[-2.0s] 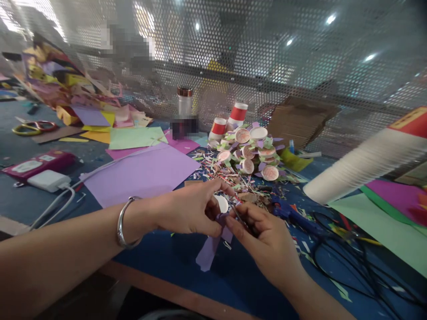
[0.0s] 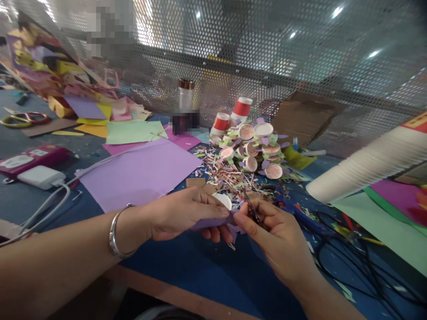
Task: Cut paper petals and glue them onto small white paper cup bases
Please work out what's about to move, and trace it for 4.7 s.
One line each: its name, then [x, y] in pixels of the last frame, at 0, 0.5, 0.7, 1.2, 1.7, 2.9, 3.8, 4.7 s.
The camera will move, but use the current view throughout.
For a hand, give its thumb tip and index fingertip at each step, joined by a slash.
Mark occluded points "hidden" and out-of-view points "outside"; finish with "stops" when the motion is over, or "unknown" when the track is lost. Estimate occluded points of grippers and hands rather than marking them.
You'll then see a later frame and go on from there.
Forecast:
black thread snips: [252, 210] [253, 209] [254, 208] [251, 204] [243, 215] [248, 220] [246, 208] [251, 220]
pointed purple paper strip: [213, 221] [227, 213] [228, 213] [219, 205] [213, 203] [215, 206] [218, 204] [213, 214]
pointed purple paper strip: [213, 221] [227, 213] [228, 213] [219, 205] [213, 203] [215, 206] [218, 204] [213, 214]
left hand: [236, 213]/[237, 237] [234, 212]/[228, 220] [231, 213]/[225, 222] [223, 208]/[222, 216] [215, 206]/[215, 214] [217, 207]/[218, 215] [224, 206]/[217, 216] [230, 199]/[222, 220]
right hand: [236, 212]/[238, 221] [236, 210]/[238, 218] [237, 210]/[239, 219] [248, 209]/[242, 221] [233, 218]/[227, 220] [233, 222]/[231, 225] [240, 210]/[242, 228] [232, 216]/[233, 225]

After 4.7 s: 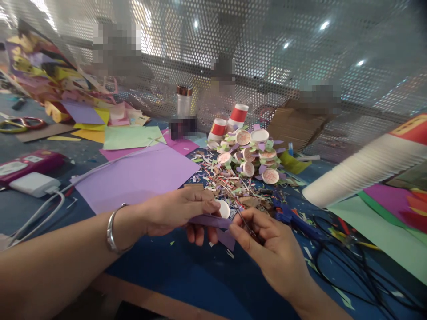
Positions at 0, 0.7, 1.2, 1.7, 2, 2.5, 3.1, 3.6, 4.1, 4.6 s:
black thread snips: [248, 227] [250, 225] [245, 216] [243, 223] [243, 225] [246, 229] [260, 253] [282, 263] [283, 267] [271, 263]
pointed purple paper strip: [211, 221] [214, 217] [211, 205] [210, 205] [211, 207] [211, 210] [211, 210] [232, 280] [186, 277] hidden
pointed purple paper strip: [211, 221] [214, 217] [211, 205] [210, 205] [211, 207] [211, 210] [211, 210] [232, 280] [199, 265] [203, 259]
orange pen: hidden hidden hidden hidden hidden hidden [267, 230] [267, 230] [267, 230] [280, 238]
left hand: [228, 206]/[220, 227] [225, 227]/[222, 223] [221, 210]/[218, 211] [220, 211]/[215, 211] [221, 214]/[216, 216] [224, 216]/[219, 216] [220, 218]/[216, 217] [226, 261]/[232, 281] [177, 255]/[206, 262] [201, 287]/[213, 272]
right hand: [230, 224]/[231, 232] [231, 223]/[231, 228] [238, 221]/[231, 217] [231, 226]/[228, 230] [230, 229]/[230, 235] [232, 227]/[234, 244] [248, 253]/[250, 250] [269, 265]/[272, 253] [275, 269]/[272, 250] [279, 247]/[272, 241]

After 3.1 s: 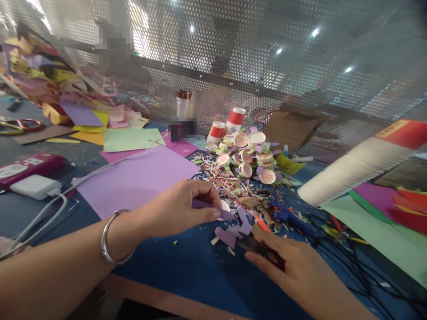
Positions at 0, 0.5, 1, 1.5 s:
black thread snips: [260, 250] [281, 259] [281, 263] [271, 260]
pointed purple paper strip: [213, 209] [236, 275] [190, 274] hidden
pointed purple paper strip: [213, 209] [236, 275] [203, 263] [207, 257]
orange pen: [263, 226] [263, 226] [263, 226] [278, 236]
left hand: [223, 217]/[219, 216] [229, 257]/[235, 276] [182, 254]/[209, 260] [206, 283]/[216, 269]
right hand: [249, 250]/[251, 248] [269, 261]/[271, 250] [274, 264]/[271, 247] [278, 244]/[271, 239]

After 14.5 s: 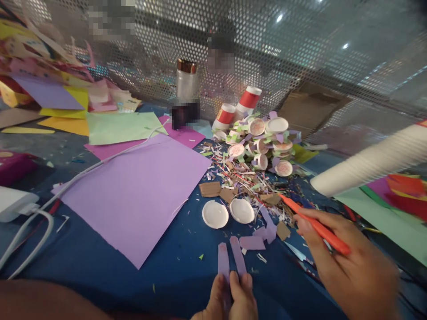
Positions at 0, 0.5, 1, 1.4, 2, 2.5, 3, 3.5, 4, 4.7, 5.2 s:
black thread snips: [307, 269] [307, 269] [342, 292] [338, 292] [349, 306] [351, 309] [353, 312] [370, 306] [313, 222] [306, 223] [299, 225]
pointed purple paper strip: hidden [219, 247] [216, 273] [216, 273] [229, 274] [234, 263] [234, 263] [257, 230] [266, 216] [265, 210] [257, 212]
pointed purple paper strip: hidden [244, 276] [248, 281] [248, 281] [248, 281] [246, 276] [246, 276] [274, 245] [278, 225] [277, 218] [266, 219]
orange pen: [316, 227] [299, 219] [298, 223] stops
right hand: [304, 225]/[298, 213] [299, 223]/[287, 208] [328, 287]/[310, 260] [331, 289]/[316, 278] [328, 292]/[324, 290] [332, 298]/[326, 294] [332, 299]/[327, 296] [339, 275]/[336, 280] [291, 218]/[285, 211] [287, 224]/[281, 228] [282, 226]/[276, 229]

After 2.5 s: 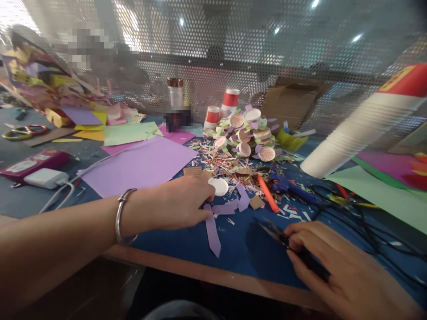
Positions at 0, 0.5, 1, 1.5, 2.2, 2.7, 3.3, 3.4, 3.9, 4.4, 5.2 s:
black thread snips: [294, 247] [295, 250] [293, 231] [251, 173] [251, 178] [245, 180] [254, 186] [255, 184] [247, 185] [242, 190] [248, 181]
pointed purple paper strip: [212, 232] [212, 232] [224, 196] [232, 185] [235, 182] [230, 186] [231, 180] [231, 169] [236, 174] [241, 181] [232, 195]
pointed purple paper strip: [213, 232] [212, 233] [223, 196] [228, 182] [233, 180] [228, 184] [228, 178] [229, 167] [234, 172] [238, 178] [230, 193]
left hand: [210, 212]/[209, 206] [206, 215]/[207, 210] [215, 187]/[215, 189] [219, 177]/[216, 176] [225, 169]/[227, 175] [223, 183]/[220, 186] [221, 189]/[211, 189] [226, 180]/[212, 180] [236, 183]/[221, 185] [241, 192]/[226, 195] [228, 198]/[225, 201]
right hand: [292, 251]/[289, 250] [292, 252]/[289, 251] [288, 223]/[288, 229] [244, 179]/[244, 176] [244, 185]/[246, 194] [239, 187]/[241, 195] [250, 177]/[246, 191] [256, 173]/[250, 189] [247, 178]/[251, 201] [242, 182]/[253, 206] [250, 179]/[249, 199]

